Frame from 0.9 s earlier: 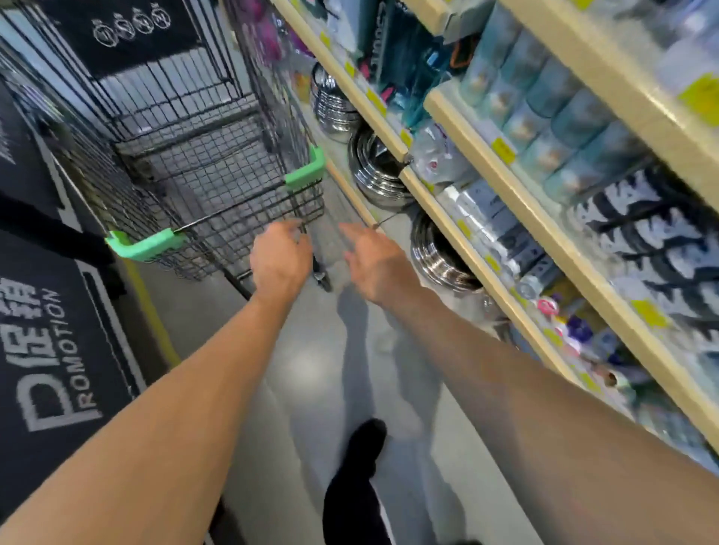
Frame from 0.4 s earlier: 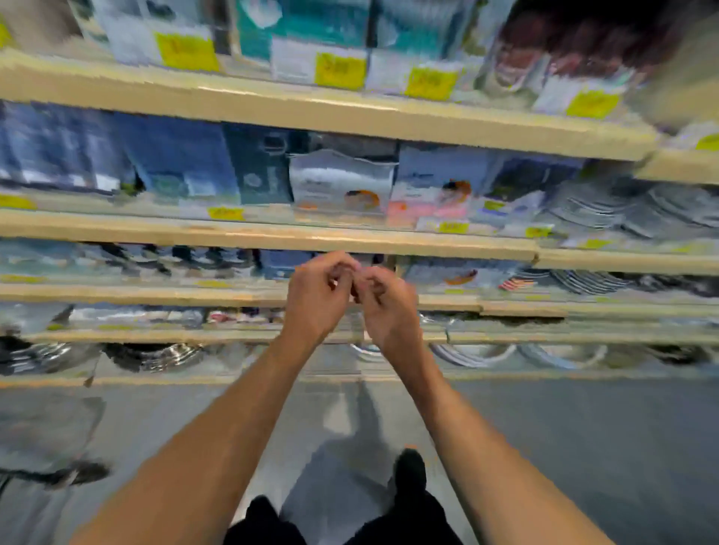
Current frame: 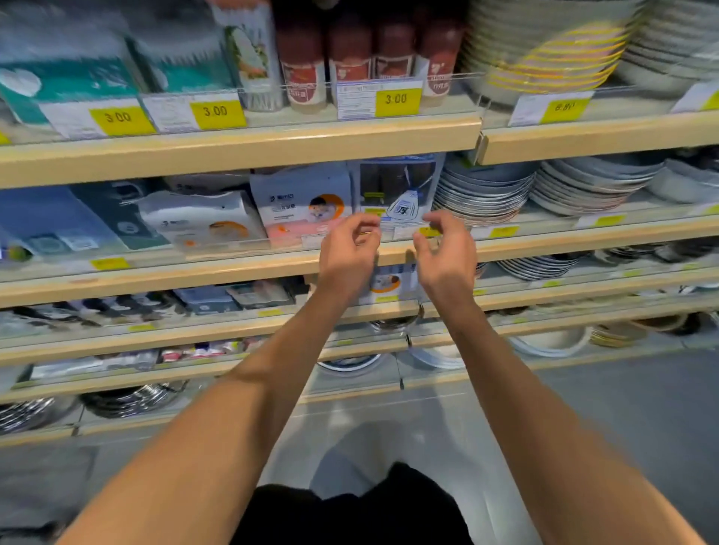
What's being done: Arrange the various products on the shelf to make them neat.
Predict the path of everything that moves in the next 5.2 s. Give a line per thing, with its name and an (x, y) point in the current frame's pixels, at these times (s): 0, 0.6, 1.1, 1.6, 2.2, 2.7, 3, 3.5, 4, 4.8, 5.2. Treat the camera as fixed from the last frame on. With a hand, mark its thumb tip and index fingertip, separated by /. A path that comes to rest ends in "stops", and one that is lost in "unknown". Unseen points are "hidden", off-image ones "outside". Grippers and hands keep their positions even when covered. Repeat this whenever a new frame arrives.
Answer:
gray-white pouch with orange graphic: (204, 218) (204, 218) (204, 218) (230, 204) (249, 210) (249, 210) (249, 210) (249, 210) hidden hidden hidden
white and pink pouch: (303, 205) (303, 205) (319, 198) (321, 206) (321, 206) (321, 206) hidden hidden hidden hidden hidden
shrink-wrapped dark blue tissue multipack: outside outside outside outside outside outside outside (54, 214) (116, 216) stops
left hand: (380, 232)/(383, 224) (373, 221)/(377, 220) (304, 226)/(301, 221) (202, 235)/(192, 214) (37, 251)/(41, 246) (18, 244)/(29, 242) outside outside outside outside outside
right hand: (417, 233)/(424, 220) (398, 216)/(398, 209) (324, 240)/(313, 223) (239, 239)/(237, 220) (114, 263)/(107, 236) (75, 263)/(66, 244) outside outside outside outside outside

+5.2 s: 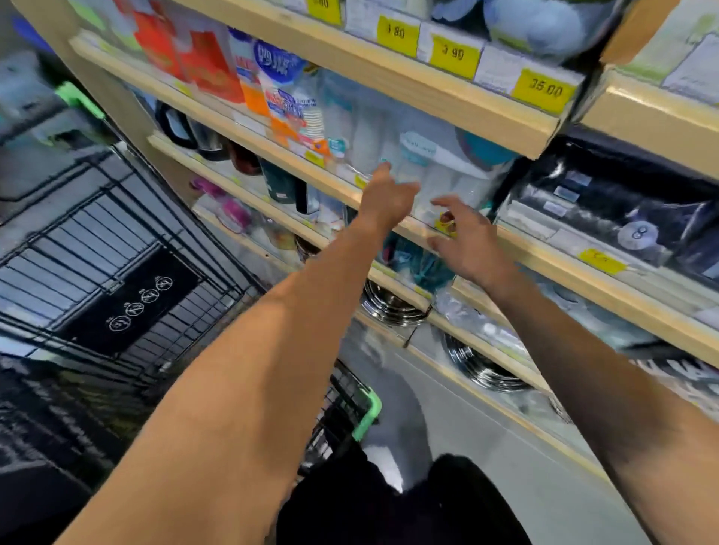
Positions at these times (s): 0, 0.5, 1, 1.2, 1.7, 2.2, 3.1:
clear and teal pack of plastic cups: (449, 169) (452, 176) (434, 158) (435, 159) (419, 153) (419, 153) (438, 168)
left hand: (419, 187)/(392, 171) (425, 193)/(423, 164) (412, 161)/(410, 139) (414, 165)/(416, 145) (339, 134)/(331, 105) (343, 146)/(337, 140) (397, 162)/(412, 137)
right hand: (429, 241)/(432, 204) (423, 204)/(444, 173) (451, 174)/(458, 151) (446, 174)/(461, 161) (372, 167)/(388, 145) (400, 173)/(401, 176) (497, 163)/(505, 183)

